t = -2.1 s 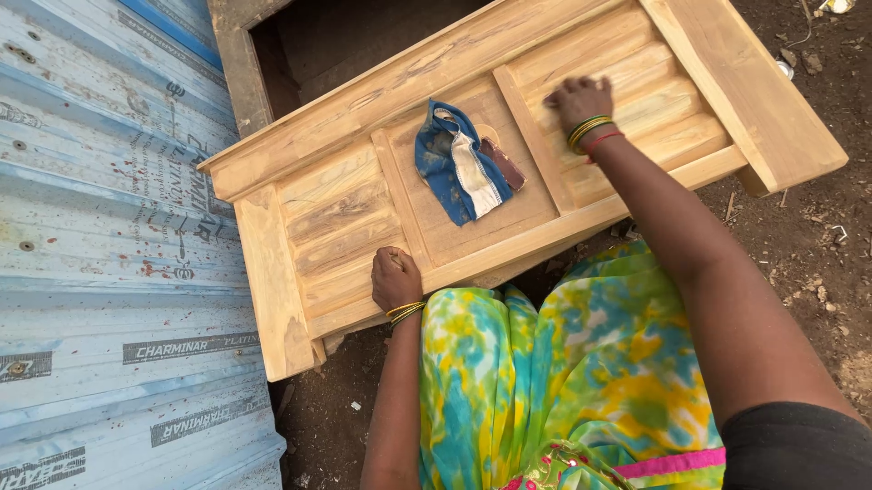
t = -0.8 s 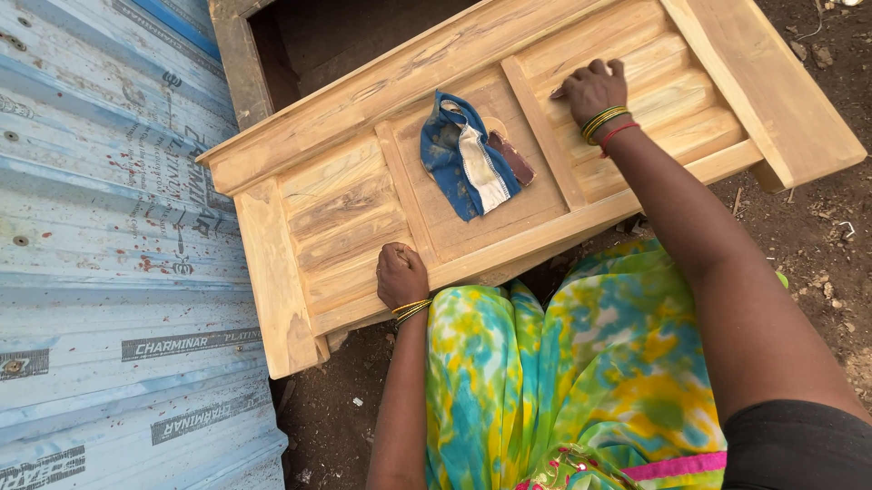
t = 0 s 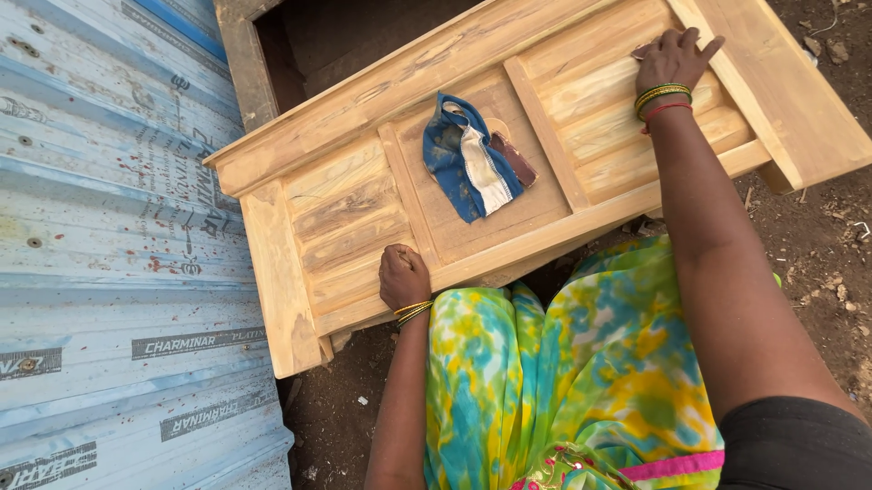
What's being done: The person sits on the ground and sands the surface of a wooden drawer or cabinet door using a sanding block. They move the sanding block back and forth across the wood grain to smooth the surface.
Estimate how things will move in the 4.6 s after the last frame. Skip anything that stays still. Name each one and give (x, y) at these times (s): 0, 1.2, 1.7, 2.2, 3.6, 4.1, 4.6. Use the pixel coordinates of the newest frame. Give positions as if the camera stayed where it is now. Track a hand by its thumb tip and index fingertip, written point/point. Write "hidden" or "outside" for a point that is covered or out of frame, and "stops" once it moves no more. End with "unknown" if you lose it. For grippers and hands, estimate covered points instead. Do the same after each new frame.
small folded sandpaper piece: (640, 53) (606, 71) (546, 100) (590, 79) (549, 101) (609, 67) (637, 51)
right hand: (644, 54)/(644, 52) (613, 73)/(609, 70) (557, 101)/(556, 102) (590, 81)/(595, 78) (558, 100)/(559, 97) (608, 82)/(619, 72) (635, 64)/(644, 46)

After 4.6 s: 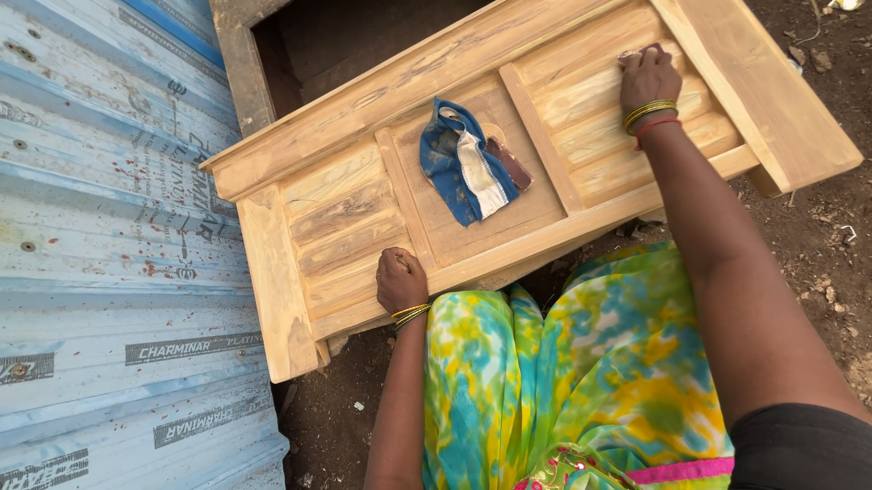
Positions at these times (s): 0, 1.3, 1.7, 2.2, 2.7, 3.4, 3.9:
small folded sandpaper piece: (629, 57) (591, 81) (616, 60) (636, 52) (561, 97) (614, 66) (558, 98)
right hand: (627, 70)/(636, 52) (598, 91)/(589, 86) (611, 69)/(613, 64) (633, 66)/(629, 62) (576, 106)/(564, 101) (616, 75)/(605, 69) (569, 103)/(560, 104)

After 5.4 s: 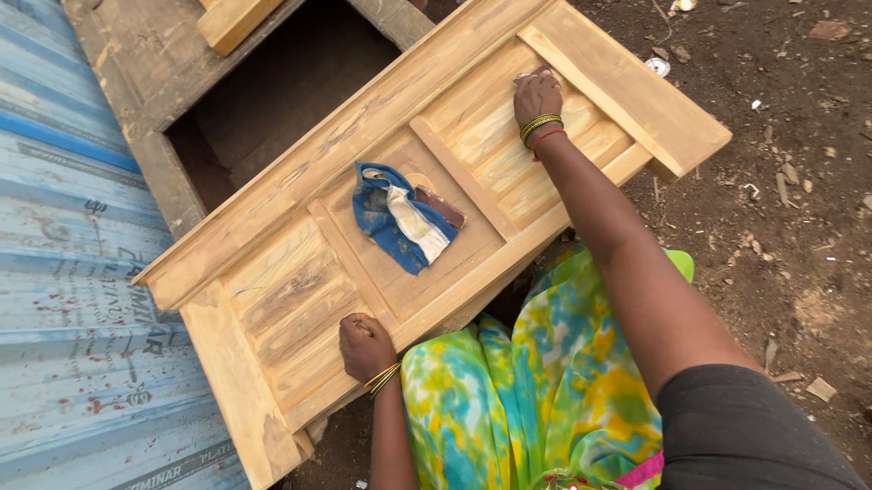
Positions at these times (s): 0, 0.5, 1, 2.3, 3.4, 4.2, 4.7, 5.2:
small folded sandpaper piece: (531, 73) (443, 154) (543, 83) (536, 130) (494, 163) (522, 141) (489, 166) (516, 146)
right hand: (527, 91)/(535, 75) (455, 166)/(454, 156) (540, 94)/(547, 85) (533, 131)/(539, 130) (505, 157)/(502, 159) (526, 140)/(527, 144) (497, 163)/(497, 162) (518, 146)/(518, 145)

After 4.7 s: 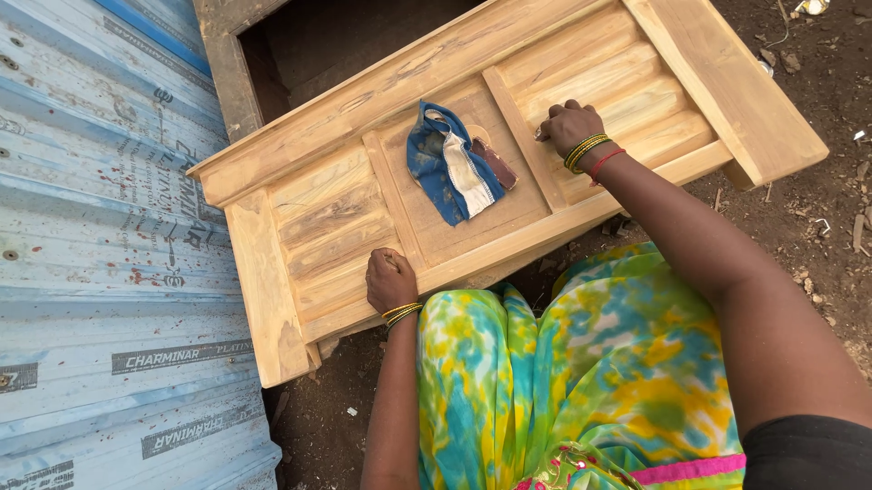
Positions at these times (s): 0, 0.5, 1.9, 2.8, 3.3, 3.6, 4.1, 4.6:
small folded sandpaper piece: (542, 132) (575, 115) (541, 135) (615, 96) (584, 105) (579, 107) (616, 78) (614, 82)
right hand: (552, 130)/(550, 130) (577, 115)/(577, 115) (547, 130)/(545, 133) (613, 97)/(617, 98) (585, 107)/(589, 109) (581, 108)/(583, 110) (620, 84)/(623, 79) (603, 89)/(603, 93)

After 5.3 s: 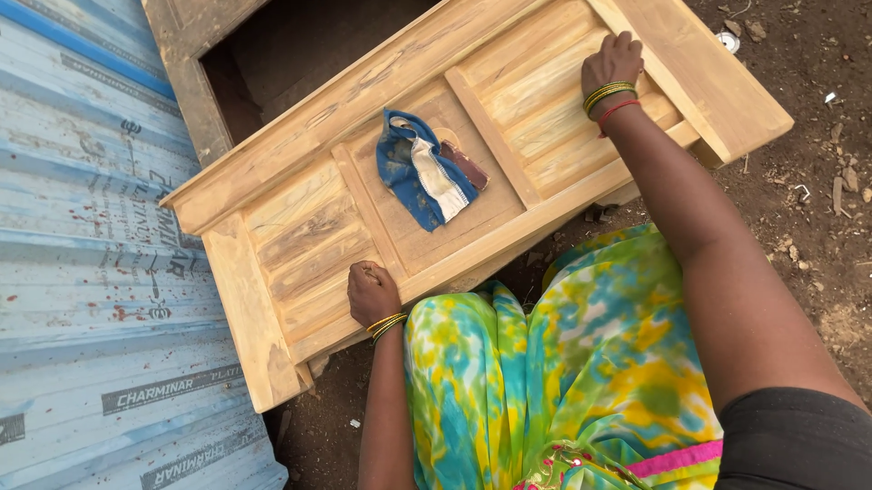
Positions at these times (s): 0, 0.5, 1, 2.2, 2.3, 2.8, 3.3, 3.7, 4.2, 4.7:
small folded sandpaper piece: (594, 60) (609, 69) (613, 63) (589, 77) (602, 68) (581, 88) (622, 49) (615, 54) (607, 73) (616, 58)
right hand: (596, 75)/(603, 75) (620, 72)/(612, 65) (619, 66)/(629, 77) (606, 70)/(603, 78) (610, 65)/(617, 74) (601, 79)/(608, 90) (621, 58)/(628, 67) (624, 59)/(625, 69) (627, 64)/(630, 72) (625, 67)/(631, 79)

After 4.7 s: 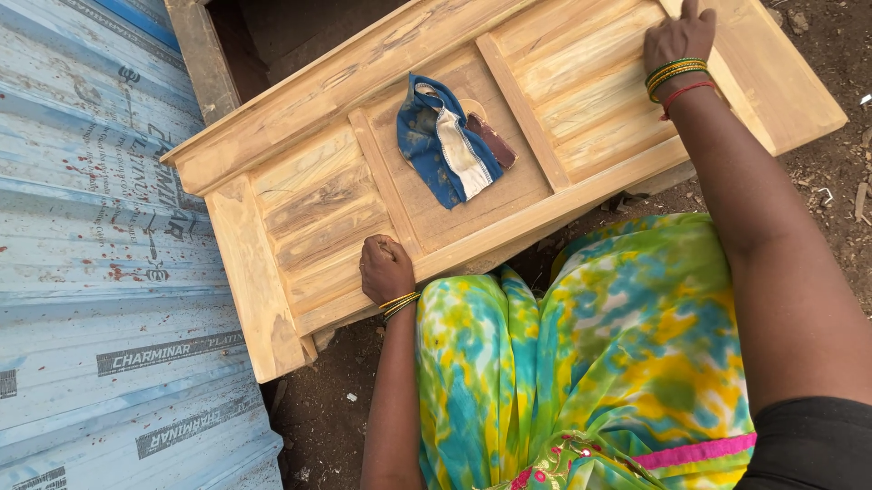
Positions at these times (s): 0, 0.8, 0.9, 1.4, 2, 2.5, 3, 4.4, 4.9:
small folded sandpaper piece: (651, 33) (637, 50) (616, 66) (590, 69) (559, 73) (589, 60) (620, 48) (557, 97) (630, 41)
right hand: (660, 43)/(666, 56) (646, 48)/(646, 56) (617, 61)/(617, 67) (662, 36)/(665, 40) (560, 76)/(564, 79) (597, 70)/(601, 72) (621, 52)/(624, 52) (572, 98)/(557, 95) (636, 36)/(642, 34)

